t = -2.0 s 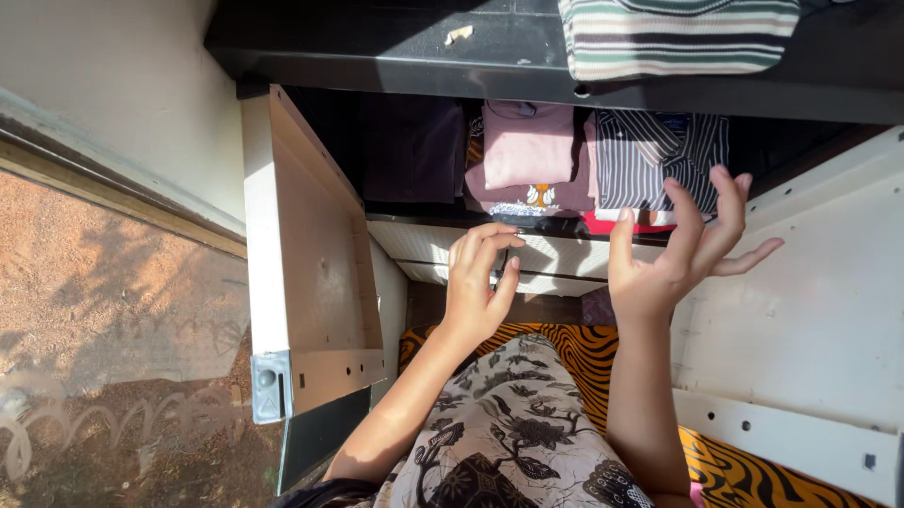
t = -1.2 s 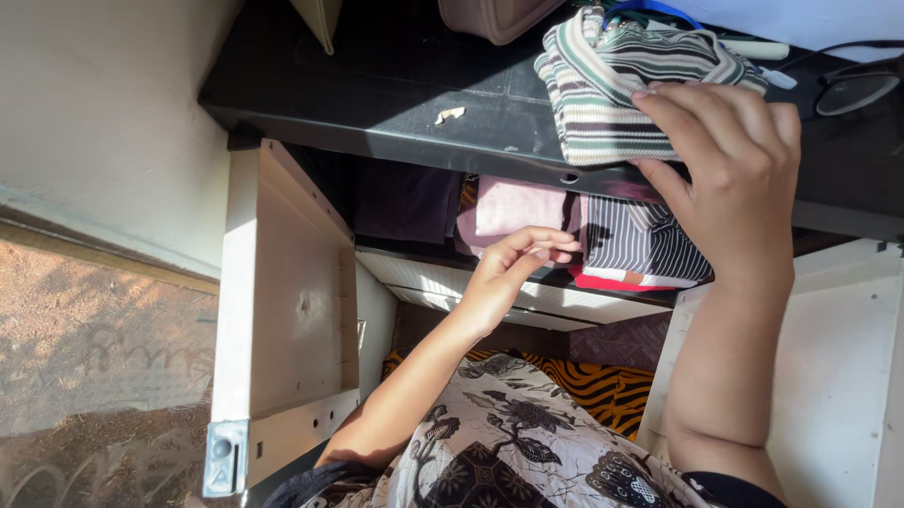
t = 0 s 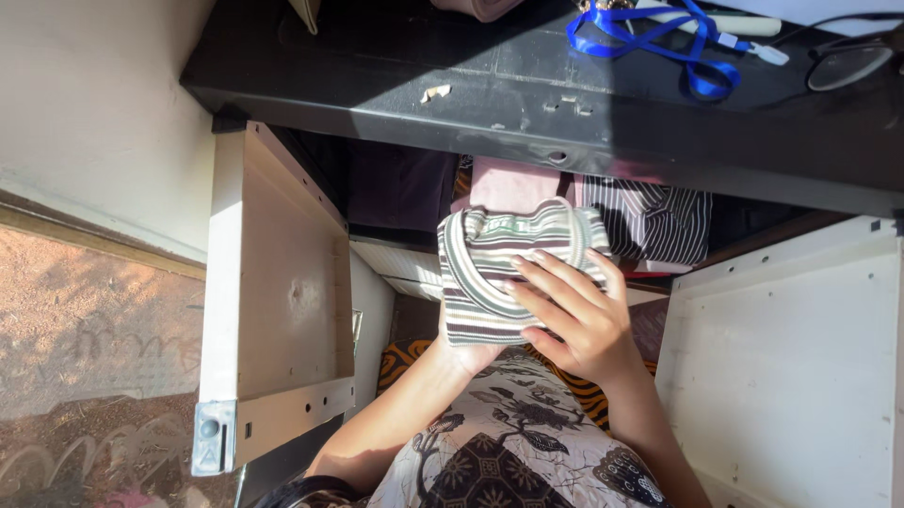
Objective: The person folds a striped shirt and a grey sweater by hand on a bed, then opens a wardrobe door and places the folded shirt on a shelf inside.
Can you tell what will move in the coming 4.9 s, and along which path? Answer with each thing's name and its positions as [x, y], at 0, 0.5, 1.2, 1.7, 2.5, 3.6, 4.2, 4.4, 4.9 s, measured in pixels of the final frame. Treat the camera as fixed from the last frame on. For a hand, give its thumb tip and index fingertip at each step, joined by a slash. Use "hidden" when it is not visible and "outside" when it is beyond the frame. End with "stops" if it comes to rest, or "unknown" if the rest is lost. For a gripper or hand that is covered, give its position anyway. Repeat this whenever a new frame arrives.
folded green and white striped shirt: [517, 271] [507, 315] [517, 345] [545, 384] [559, 330] [558, 154] [582, 15] outside outside
left hand: [477, 268]/[512, 259] [477, 302]/[508, 297] [456, 313]/[503, 319] [478, 352]/[508, 351] [490, 316]/[514, 306] [501, 173]/[516, 170] [538, 45]/[547, 41] outside outside
right hand: [521, 324]/[514, 288] [544, 309]/[550, 279] [577, 340]/[546, 330] [603, 382]/[581, 368] [600, 345]/[590, 332] [584, 195]/[582, 183] [605, 72]/[608, 60] outside [602, 11]/outside

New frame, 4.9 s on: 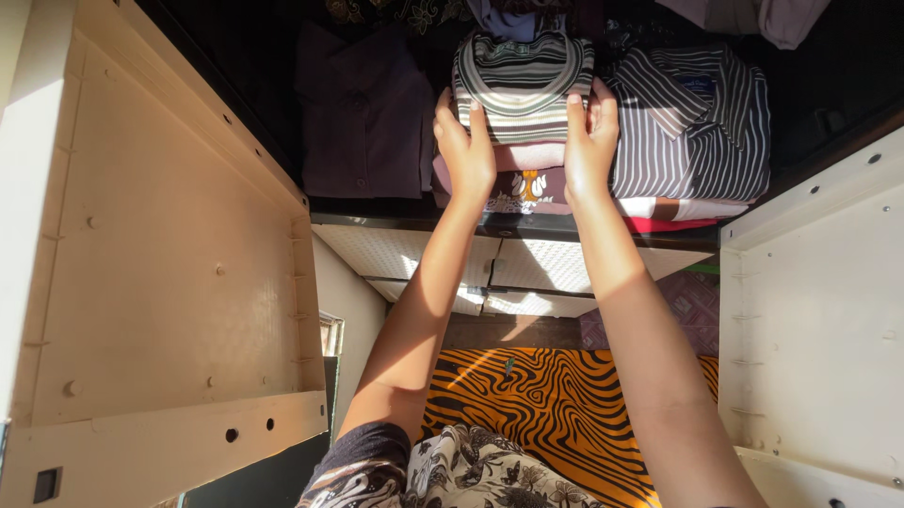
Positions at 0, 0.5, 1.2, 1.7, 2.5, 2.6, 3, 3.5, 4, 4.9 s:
folded green and white striped shirt: [523, 87] [505, 323] stops
white woven-pattern wardrobe door: [169, 261] [169, 261] [169, 261] [169, 261] [248, 370] [259, 374] [316, 305] [355, 250] [345, 261] [365, 322]
white wardrobe door with mirror panel: [819, 339] [819, 339] [819, 339] [819, 339] [819, 339] [819, 339] [819, 339] [819, 339] [819, 339] [842, 405]
left hand: [479, 102]/[454, 85] [448, 205]/[423, 173] [392, 420]/[347, 369] outside outside outside outside/[362, 479] [403, 355]/[404, 306] [388, 339]/[396, 288] outside/[566, 486]
right hand: [576, 99]/[586, 78] [564, 201]/[591, 168] [611, 381]/[638, 334] [606, 495]/[627, 439] outside/[594, 484] outside/[564, 484] [439, 421]/[466, 388] [471, 292]/[482, 253] [465, 281]/[476, 240] outside

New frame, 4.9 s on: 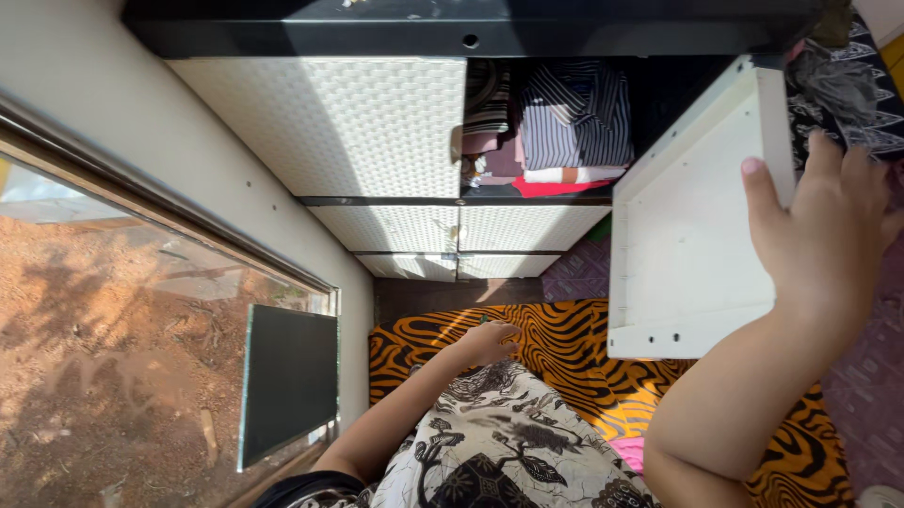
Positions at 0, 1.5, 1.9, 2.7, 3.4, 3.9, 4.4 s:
white wardrobe door with mirror panel: [699, 219] [637, 167] [621, 160] [628, 160] [502, 190] stops
left hand: [517, 346]/[517, 326] [474, 255]/[487, 251] [462, 214]/[472, 210] [462, 213]/[476, 212] [497, 229]/[501, 233] [556, 233]/[552, 235] [648, 223]/[643, 219]
right hand: [752, 169]/[820, 141] [533, 153]/[513, 103] [498, 111]/[495, 32] [520, 76]/[515, 31] [659, 83]/[675, 19] [873, 64]/[896, 13] [834, 143]/[834, 119]

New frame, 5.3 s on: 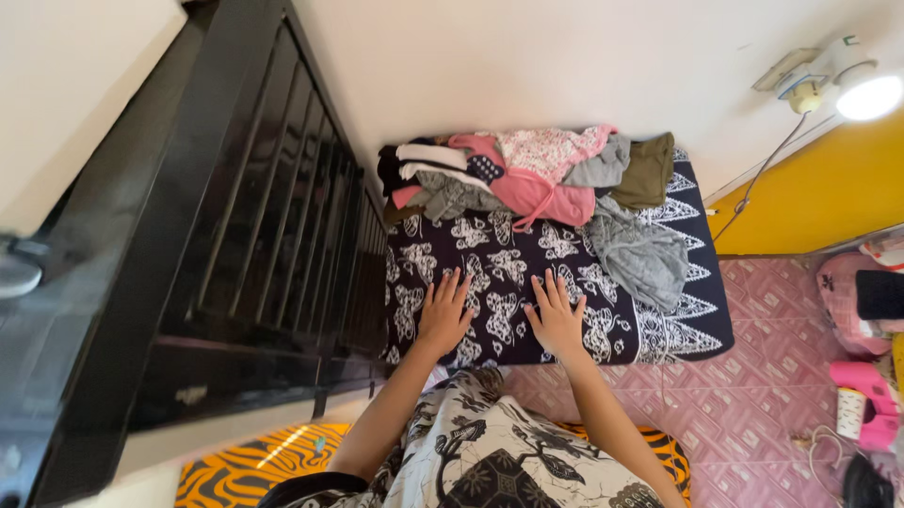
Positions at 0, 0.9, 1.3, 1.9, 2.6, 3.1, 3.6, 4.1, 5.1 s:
grey speckled sweater: [638, 257] [638, 257] [638, 257] [638, 257] [631, 257] [600, 242] [595, 256] [576, 259] [536, 229]
left hand: [472, 310]/[468, 277] [476, 254]/[472, 221] [472, 247]/[470, 217] [463, 247]/[462, 218] [465, 247]/[463, 217] [469, 248]/[468, 219] [458, 263]/[468, 216] [484, 273]/[480, 257] [355, 182]/[347, 178]
right hand: [527, 307]/[535, 277] [517, 259]/[531, 230] [514, 261]/[528, 230] [558, 261]/[570, 232] [586, 250]/[617, 223] [626, 215]/[613, 210] [694, 227]/[692, 211] [664, 237]/[662, 231] [736, 211]/[731, 191]

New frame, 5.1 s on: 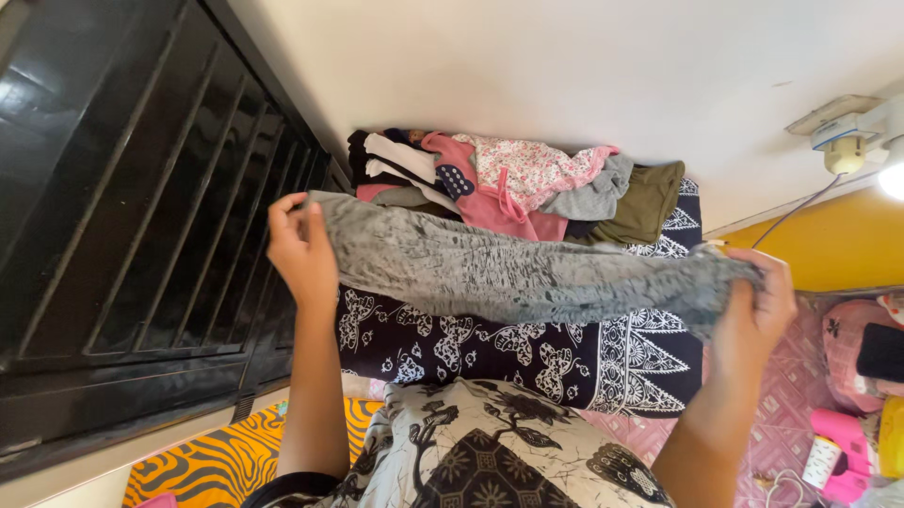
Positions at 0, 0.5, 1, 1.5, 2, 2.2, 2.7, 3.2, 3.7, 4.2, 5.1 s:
grey speckled sweater: [516, 275] [526, 280] [524, 283] [501, 289] [521, 308] [509, 291] [500, 294] [509, 297] [509, 294] [509, 299] [524, 230]
left hand: [313, 205]/[305, 199] [506, 340]/[498, 334] [529, 341]/[512, 304] [461, 302]/[474, 291] [441, 292]/[421, 255] [433, 251]/[413, 206] [420, 282]/[414, 275] [421, 261]/[396, 231] [324, 253]/[340, 218] [333, 271]/[352, 248] [390, 239]/[360, 232]
right hand: [738, 283]/[736, 261] [591, 309]/[610, 331] [540, 309]/[552, 317] [537, 312]/[556, 263] [638, 278]/[633, 276] [643, 260]/[655, 249] [562, 313]/[572, 296] [674, 263]/[673, 258] [735, 296]/[766, 302] [695, 238]/[708, 251] [641, 288]/[671, 285]

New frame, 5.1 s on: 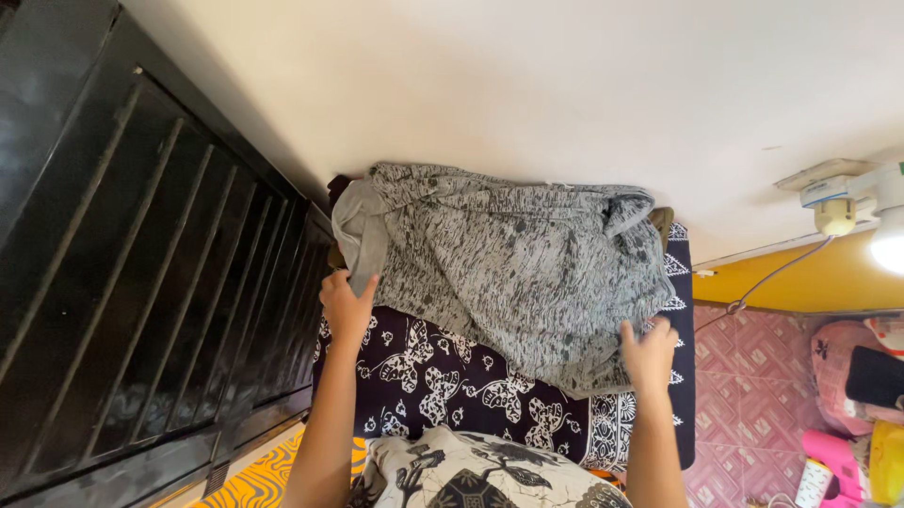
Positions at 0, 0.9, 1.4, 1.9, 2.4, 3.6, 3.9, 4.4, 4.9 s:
grey speckled sweater: [508, 268] [494, 277] [493, 277] [500, 299] [503, 308] [497, 311] [503, 294] [502, 309] [504, 299]
left hand: [376, 282]/[346, 277] [350, 329]/[334, 320] [357, 316]/[341, 320] [340, 352]/[330, 362] [385, 308]/[366, 300] [370, 243]/[355, 247] [351, 181]/[333, 182] [358, 265]/[345, 262] [356, 342]/[346, 341]
right hand: [624, 322]/[653, 318] [624, 365]/[642, 354] [627, 322]/[629, 321] [657, 365]/[675, 367] [655, 326]/[680, 327] [620, 229]/[634, 222] [690, 197]/[695, 195] [635, 286]/[673, 262] [640, 363]/[661, 366]

